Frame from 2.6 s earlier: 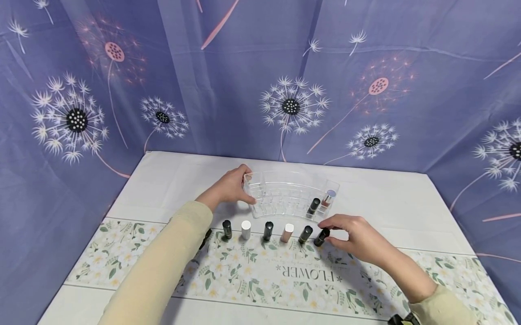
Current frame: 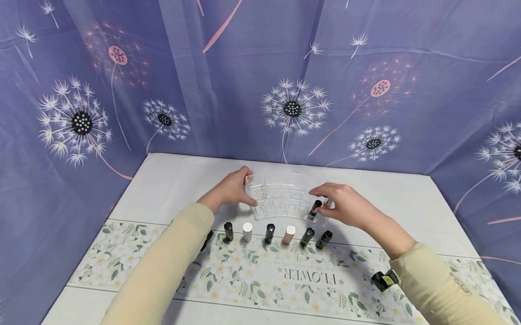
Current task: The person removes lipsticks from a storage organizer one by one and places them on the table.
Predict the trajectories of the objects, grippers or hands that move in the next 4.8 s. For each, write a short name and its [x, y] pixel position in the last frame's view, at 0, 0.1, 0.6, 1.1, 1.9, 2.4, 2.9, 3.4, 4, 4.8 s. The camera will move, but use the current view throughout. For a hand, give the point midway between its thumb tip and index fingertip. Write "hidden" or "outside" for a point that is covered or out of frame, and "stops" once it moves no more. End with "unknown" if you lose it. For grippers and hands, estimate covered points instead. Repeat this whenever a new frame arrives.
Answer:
black lipstick tube: [315, 209] [315, 209] [315, 209] [315, 208] [318, 202] [326, 206] [337, 213] [343, 224] [344, 233] [345, 241]
right hand: [316, 201] [316, 201] [316, 203] [317, 205] [321, 197] [329, 200] [340, 209] [346, 219] [347, 228] [348, 237]

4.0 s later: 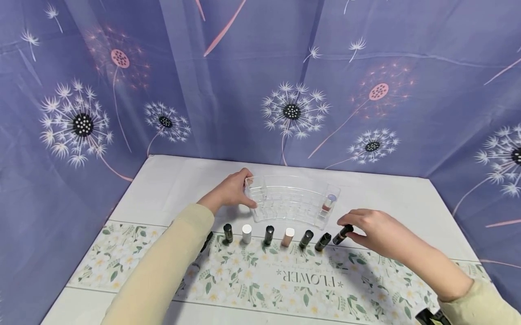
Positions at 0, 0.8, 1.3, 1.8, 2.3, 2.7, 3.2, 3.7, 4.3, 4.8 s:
right hand: [346, 230] [347, 239] [346, 241] [347, 236] [352, 211] [349, 201] [343, 194] [339, 190] [334, 189] [333, 191]

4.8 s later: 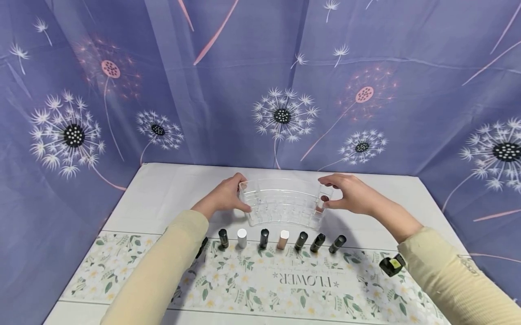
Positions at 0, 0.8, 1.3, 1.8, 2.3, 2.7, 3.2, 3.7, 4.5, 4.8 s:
pink and silver lipstick: [322, 205] [322, 205] [322, 204] [323, 202] [330, 201] [338, 205] [348, 213] [356, 225] [359, 240] [358, 245]
right hand: [324, 192] [323, 200] [323, 200] [325, 197] [334, 194] [343, 198] [353, 207] [360, 220] [363, 237] [362, 242]

